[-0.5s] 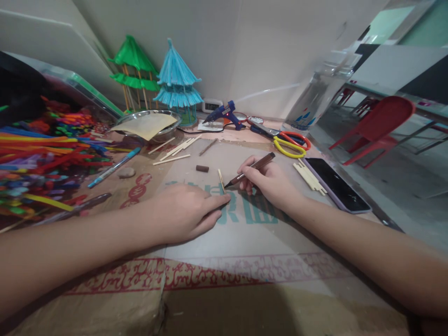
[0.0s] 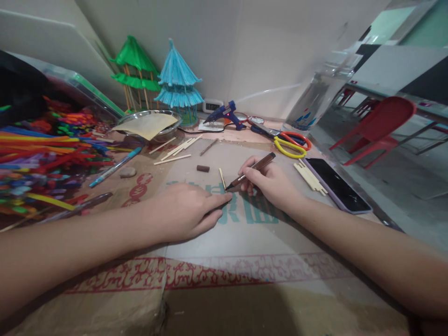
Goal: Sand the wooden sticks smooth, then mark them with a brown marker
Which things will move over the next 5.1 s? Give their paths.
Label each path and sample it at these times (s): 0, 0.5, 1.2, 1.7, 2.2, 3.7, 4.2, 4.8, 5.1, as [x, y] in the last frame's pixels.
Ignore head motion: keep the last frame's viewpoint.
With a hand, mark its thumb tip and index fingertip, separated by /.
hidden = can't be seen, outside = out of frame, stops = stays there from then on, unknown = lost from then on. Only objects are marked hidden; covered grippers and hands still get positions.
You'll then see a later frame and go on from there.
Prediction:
right hand: [240, 169]/[242, 175] [241, 163]/[243, 169] [240, 169]/[242, 174] [240, 167]/[242, 174] [238, 164]/[239, 167] [238, 164]/[238, 165] [238, 165]/[241, 170] [240, 168]/[242, 174] [240, 169]/[242, 176]

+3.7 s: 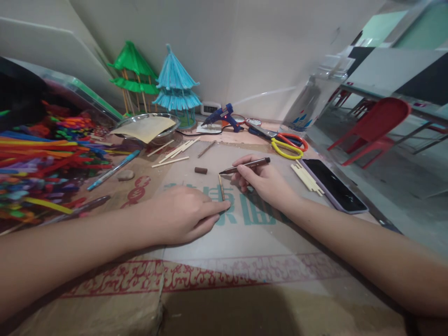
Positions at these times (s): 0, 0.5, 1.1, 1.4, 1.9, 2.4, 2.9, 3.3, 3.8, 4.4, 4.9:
right hand: [235, 165]/[235, 166] [235, 167]/[238, 172] [237, 169]/[239, 175] [237, 171]/[239, 177] [238, 167]/[240, 173] [237, 167]/[238, 173] [236, 164]/[236, 168] [236, 164]/[236, 166] [236, 164]/[236, 166] [238, 163]/[237, 166] [238, 167]/[241, 173]

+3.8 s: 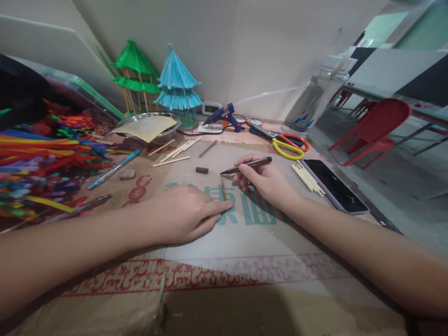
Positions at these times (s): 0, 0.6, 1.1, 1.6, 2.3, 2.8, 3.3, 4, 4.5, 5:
right hand: [238, 164]/[237, 166] [239, 163]/[238, 166] [240, 167]/[242, 173] [238, 165]/[241, 170] [239, 164]/[237, 165] [239, 166]/[241, 172] [239, 168]/[241, 175] [239, 163]/[241, 168] [238, 163]/[238, 165] [239, 167]/[241, 173]

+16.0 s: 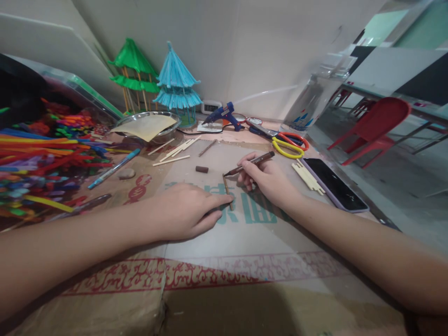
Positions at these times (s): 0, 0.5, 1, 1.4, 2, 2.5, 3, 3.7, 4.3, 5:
brown marker: [249, 165] [248, 164] [248, 168] [246, 166] [246, 166] [246, 167] [246, 166] [246, 166] [246, 167] [257, 160]
thin wooden stick: [227, 189] [225, 190] [225, 191] [225, 191] [225, 191] [225, 191] [224, 191] [224, 191] [224, 191] [216, 173]
left hand: [220, 212]/[231, 203] [220, 212]/[228, 203] [219, 212]/[227, 203] [219, 212]/[223, 204] [218, 212]/[224, 203] [218, 212]/[224, 202] [218, 212]/[222, 203] [218, 212]/[223, 203] [218, 212]/[222, 203] [217, 197]/[218, 188]
right hand: [240, 160]/[242, 167] [241, 160]/[240, 165] [240, 165]/[240, 171] [236, 164]/[237, 168] [237, 164]/[236, 166] [237, 164]/[236, 168] [236, 164]/[236, 167] [237, 163]/[236, 167] [236, 165]/[237, 171] [250, 155]/[247, 162]

